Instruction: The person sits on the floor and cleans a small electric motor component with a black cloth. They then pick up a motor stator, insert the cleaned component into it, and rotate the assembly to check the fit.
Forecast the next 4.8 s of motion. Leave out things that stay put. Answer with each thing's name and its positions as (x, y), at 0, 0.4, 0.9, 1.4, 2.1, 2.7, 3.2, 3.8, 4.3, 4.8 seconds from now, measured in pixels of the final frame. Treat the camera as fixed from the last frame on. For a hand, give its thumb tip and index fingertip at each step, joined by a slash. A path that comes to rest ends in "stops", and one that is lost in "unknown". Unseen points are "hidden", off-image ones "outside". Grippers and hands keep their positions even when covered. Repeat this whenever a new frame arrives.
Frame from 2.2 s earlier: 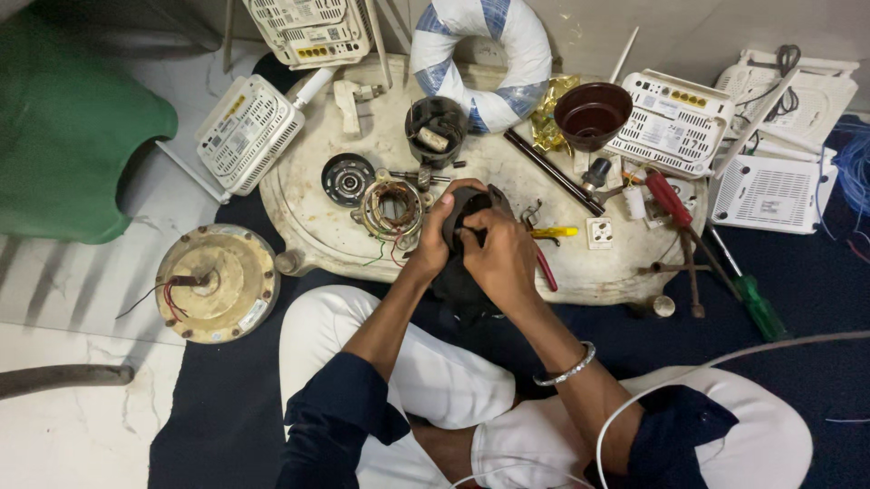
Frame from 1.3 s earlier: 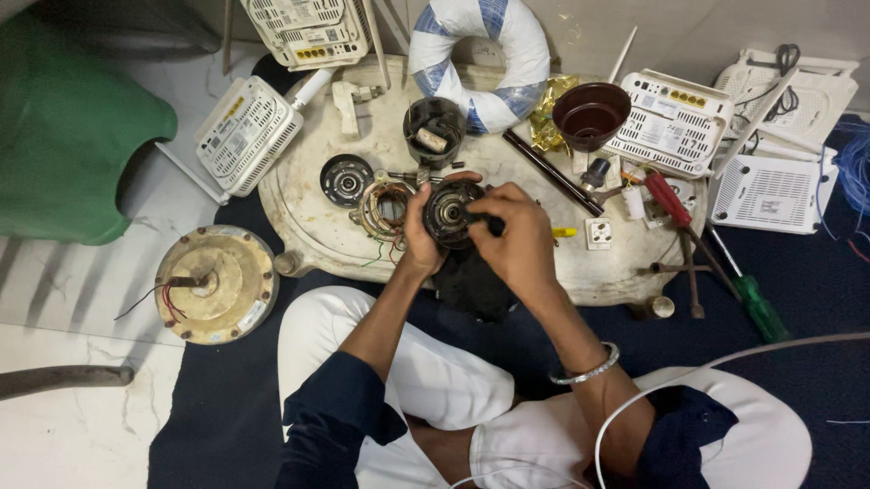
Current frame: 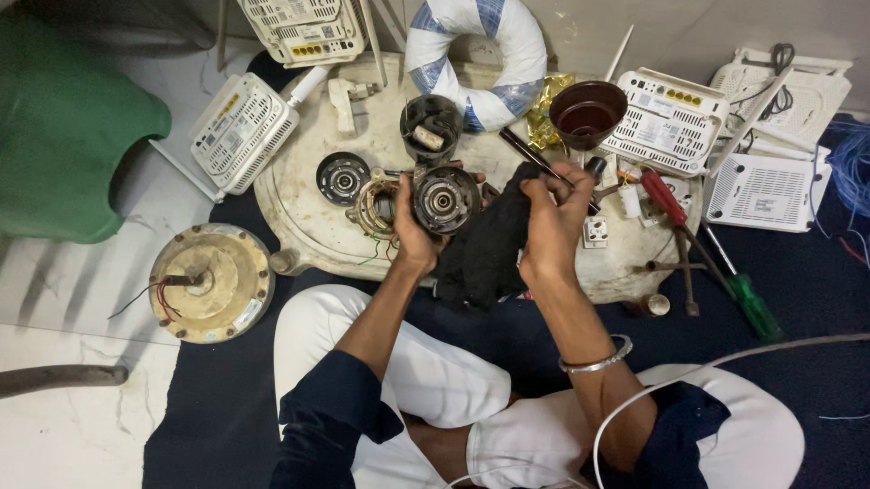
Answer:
black cloth: (487, 247) (474, 239) (459, 263) (448, 264) (457, 248) (450, 238) (437, 255) (491, 204) (460, 183) (462, 174)
black motor end cap with bearing: (444, 201) (439, 200) (439, 201) (441, 205) (453, 198) (452, 199) (452, 200) (429, 195) stops
left hand: (400, 173)/(461, 166) (396, 173)/(451, 165) (404, 181)/(448, 165) (409, 187)/(447, 172) (446, 204)/(457, 175) (474, 216)/(469, 186) (434, 189)/(456, 169) (404, 185)/(422, 160) (406, 169)/(448, 160) (399, 176)/(416, 155)
right hand: (532, 186)/(551, 168) (467, 214)/(482, 172) (471, 233)/(452, 205) (465, 250)/(443, 229) (461, 203)/(451, 212) (477, 198)/(477, 192) (462, 233)/(475, 217) (530, 165)/(528, 138) (481, 180)/(494, 149) (500, 200)/(485, 158)

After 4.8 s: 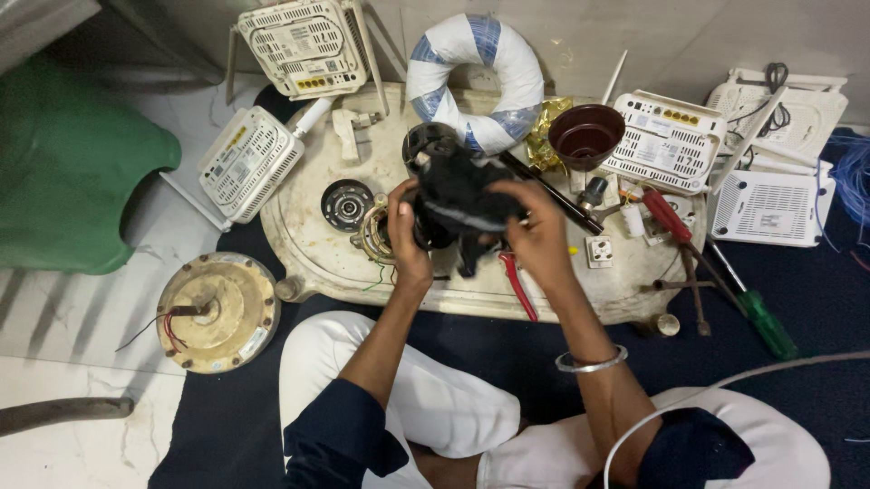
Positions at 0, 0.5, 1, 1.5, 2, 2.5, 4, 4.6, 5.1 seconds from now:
black cloth: (465, 198) (511, 172) (525, 167) stops
black motor end cap with bearing: (431, 223) (443, 215) (452, 218) (467, 226) (500, 203) (499, 195) hidden hidden hidden
motor stator with copper windings: (382, 232) (382, 232) (382, 232) (382, 232) (382, 232) (382, 232) (468, 225) (487, 210) (482, 224)
dark brown plastic cup: (586, 136) (580, 144) (581, 170) stops
left hand: (403, 202)/(419, 180) (415, 196)/(435, 177) (410, 193)/(449, 186) (455, 211)/(453, 189) (461, 218)/(440, 192) (426, 244)/(425, 194) (432, 213)/(422, 197) (471, 256)/(464, 203) (444, 226)/(431, 197)
right hand: (503, 222)/(487, 183) (518, 209)/(545, 167) (452, 248)/(474, 172) (461, 258)/(474, 186) (494, 228)/(513, 177) (481, 217)/(479, 208) (465, 267)/(473, 195) (467, 250)/(486, 177) (473, 264)/(476, 201)

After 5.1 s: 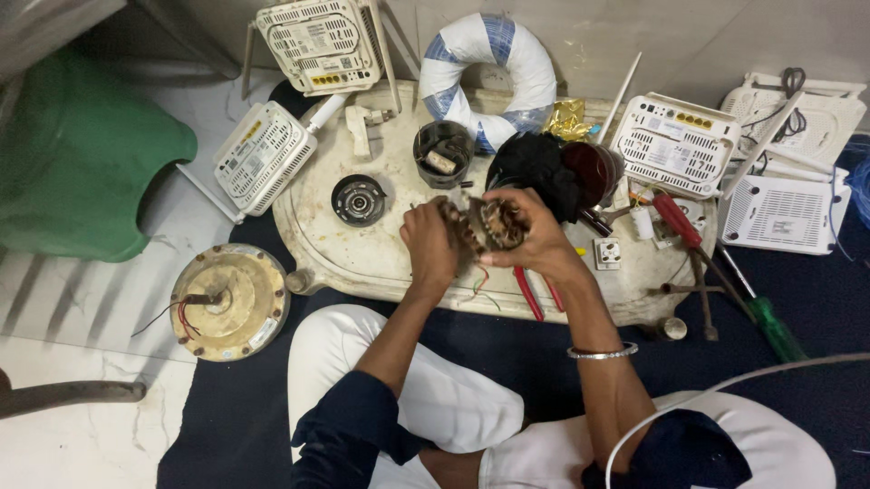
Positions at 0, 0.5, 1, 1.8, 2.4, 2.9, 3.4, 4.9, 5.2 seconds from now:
black motor end cap with bearing: (357, 200) (357, 200) (357, 200) (384, 203) (450, 187) (474, 192) (479, 201) (469, 216) (471, 220)
motor stator with copper windings: (492, 224) (472, 247) (482, 244) stops
metal rotor with shaft: hidden (432, 213) (447, 211) (480, 208) (502, 199) (513, 199) (503, 202) (483, 205) (480, 210)
left hand: (453, 226)/(441, 196) (414, 200)/(420, 197) (446, 202)/(443, 193) (438, 213)/(415, 199) (453, 212)/(447, 191) (476, 226)/(486, 212) (503, 232)/(444, 177) (495, 239)/(455, 177) (497, 246)/(460, 182)
right hand: (482, 264)/(486, 201) (471, 297)/(461, 222) (465, 234)/(463, 216) (491, 206)/(489, 196) (524, 191)/(514, 190) (538, 188)/(528, 182) (528, 194)/(521, 191) (496, 203)/(499, 194) (490, 206)/(496, 199)

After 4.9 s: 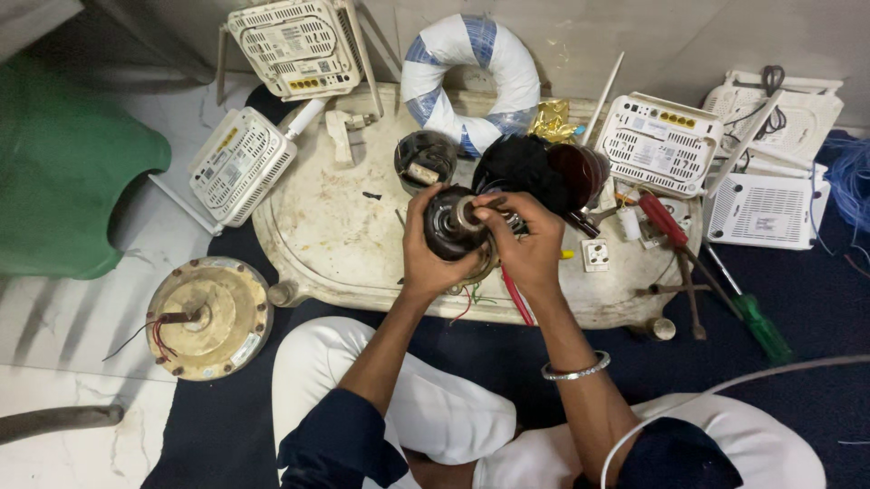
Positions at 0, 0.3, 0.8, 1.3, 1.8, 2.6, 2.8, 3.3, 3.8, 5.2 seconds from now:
black motor end cap with bearing: (454, 224) (456, 228) (453, 231) (451, 224) (448, 223) (483, 209) (474, 211) (467, 216) (469, 211) (432, 213)
metal rotor with shaft: (468, 215) (464, 220) (456, 229) (457, 222) (454, 221) (486, 206) (477, 210) (468, 215) (471, 210) (445, 215)
left hand: (481, 247)/(439, 185) (484, 253)/(444, 190) (485, 252)/(444, 193) (488, 250)/(429, 181) (485, 248)/(425, 184) (459, 223)/(463, 205) (463, 227)/(463, 200) (454, 228)/(460, 246) (425, 208)/(469, 206) (414, 208)/(428, 185)
right hand: (482, 211)/(484, 201) (475, 214)/(481, 207) (466, 224)/(463, 217) (448, 241)/(455, 211) (456, 232)/(463, 214) (461, 235)/(496, 176) (452, 243)/(490, 178) (449, 256)/(478, 183) (447, 248)/(487, 193) (466, 212)/(469, 243)

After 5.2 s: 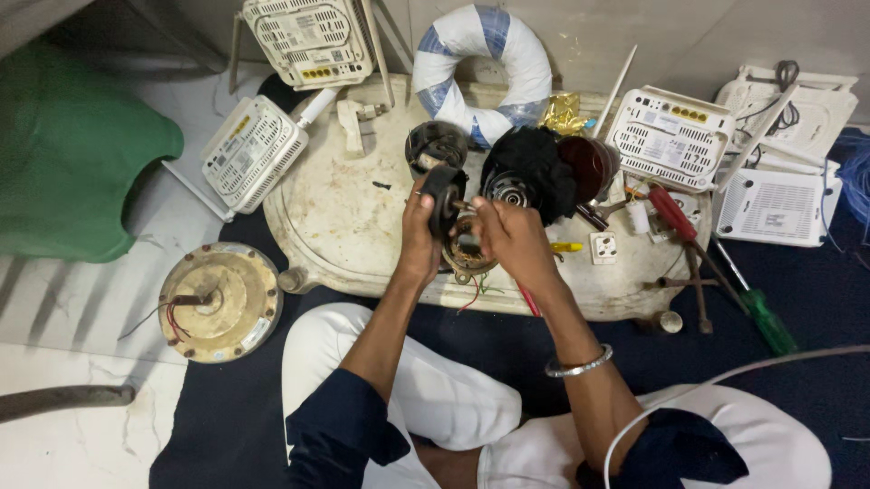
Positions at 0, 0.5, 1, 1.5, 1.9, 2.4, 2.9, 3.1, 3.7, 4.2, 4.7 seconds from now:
black motor end cap with bearing: (443, 201) (420, 193) (419, 192) (399, 192) (417, 197) (431, 200) (421, 193) (433, 191) (449, 193) (445, 200) (451, 207)
motor stator with copper windings: (469, 247) (468, 242) (467, 244) (483, 215) (517, 194) (514, 188) (505, 189) (506, 182) (517, 181) (489, 203) (494, 206)
metal rotor with shaft: (455, 204) (426, 193) (424, 192) (402, 191) (421, 197) (437, 199) (424, 190) (437, 188) (451, 192) hidden hidden
left hand: (425, 196)/(439, 173) (383, 188)/(426, 184) (384, 189)/(428, 185) (359, 201)/(399, 182) (375, 197)/(431, 190) (391, 197)/(446, 193) (381, 191)/(431, 186) (396, 180)/(446, 176) (414, 187)/(448, 180) (434, 195)/(459, 193) (444, 207)/(461, 197)
right hand: (477, 201)/(479, 232) (462, 278)/(465, 203) (465, 270)/(460, 209) (487, 210)/(495, 182) (558, 180)/(511, 176) (568, 175)/(510, 166) (574, 223)/(496, 166) (609, 239)/(509, 157) (523, 199)/(533, 159) (509, 201)/(513, 172) (527, 185)/(529, 170)

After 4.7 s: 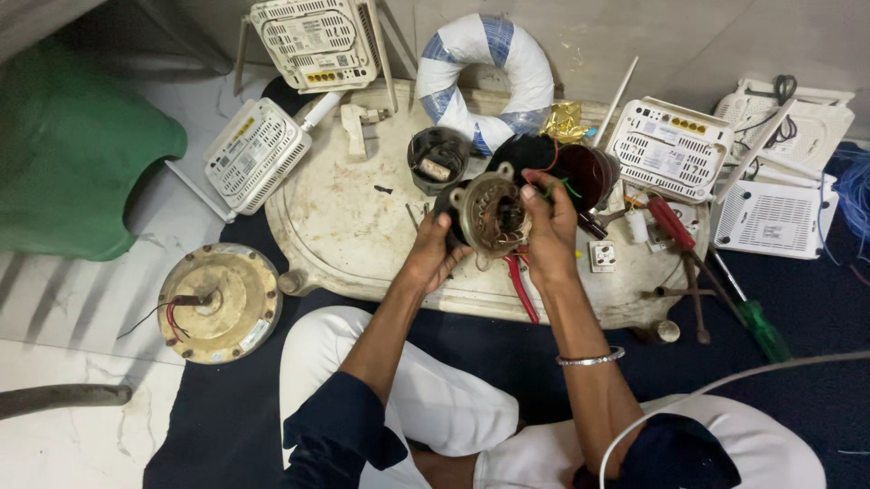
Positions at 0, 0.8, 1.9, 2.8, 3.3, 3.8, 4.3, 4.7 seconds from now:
motor stator with copper windings: (495, 213) (489, 216) (486, 216) (476, 226) (467, 231) (456, 229) stops
left hand: (445, 213)/(461, 203) (453, 248)/(476, 189) (482, 251)/(465, 179) (427, 209)/(474, 206) (413, 199)/(474, 199) (410, 203)/(461, 197) stops
right hand: (527, 193)/(529, 179) (469, 248)/(515, 170) (474, 223)/(519, 178) (451, 264)/(524, 165) (450, 275)/(469, 198) (440, 276)/(472, 195) (456, 269)/(463, 195) (471, 231)/(466, 204)

